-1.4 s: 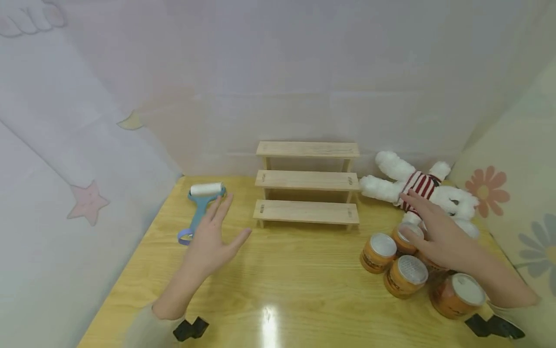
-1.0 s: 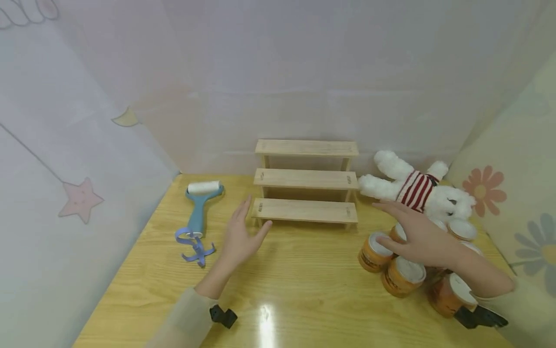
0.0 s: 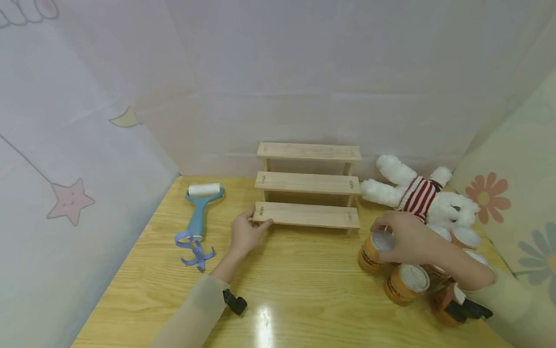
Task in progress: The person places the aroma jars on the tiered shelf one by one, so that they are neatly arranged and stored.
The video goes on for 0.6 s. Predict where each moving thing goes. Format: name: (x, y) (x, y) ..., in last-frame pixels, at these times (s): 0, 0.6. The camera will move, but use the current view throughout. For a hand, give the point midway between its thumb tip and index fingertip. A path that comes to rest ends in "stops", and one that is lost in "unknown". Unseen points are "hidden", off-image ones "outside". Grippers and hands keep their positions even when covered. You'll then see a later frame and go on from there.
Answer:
orange aroma jar: (375, 251) (374, 193)
right hand: (367, 244) (368, 187)

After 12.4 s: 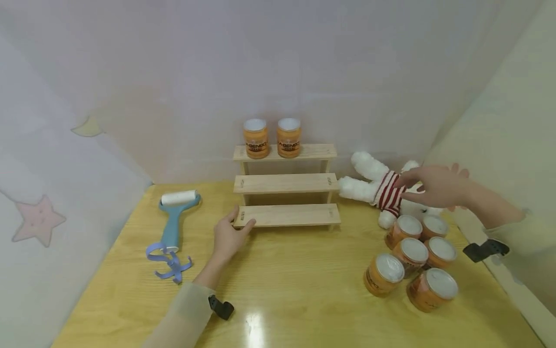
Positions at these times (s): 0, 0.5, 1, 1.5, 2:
orange aroma jar: (404, 232) (403, 234) (398, 230) (379, 193) (354, 156)
right hand: (390, 193) (397, 232) (392, 224) (373, 188) (350, 154)

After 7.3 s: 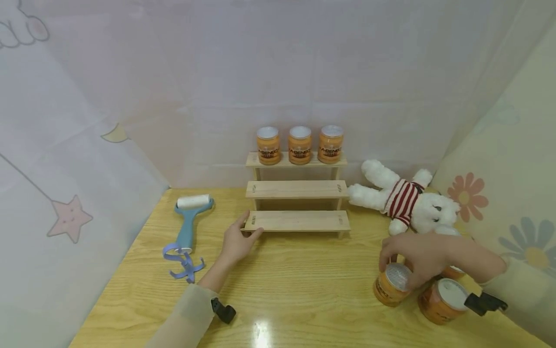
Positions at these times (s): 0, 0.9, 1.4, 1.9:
orange aroma jar: (394, 284) (386, 255) (360, 222) (323, 198)
right hand: (383, 281) (381, 246) (358, 212) (319, 195)

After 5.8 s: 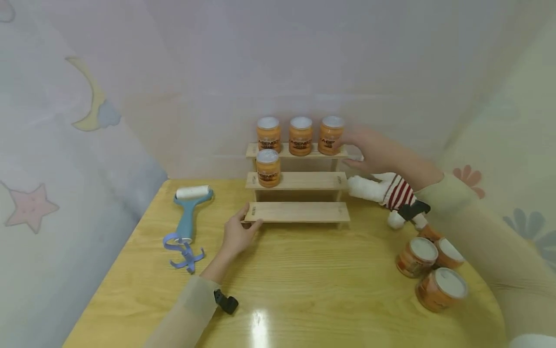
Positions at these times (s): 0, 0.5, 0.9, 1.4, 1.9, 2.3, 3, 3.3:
orange aroma jar: (416, 257) (416, 257) (412, 259) (404, 255) (401, 248) (387, 217) (349, 184) (336, 177)

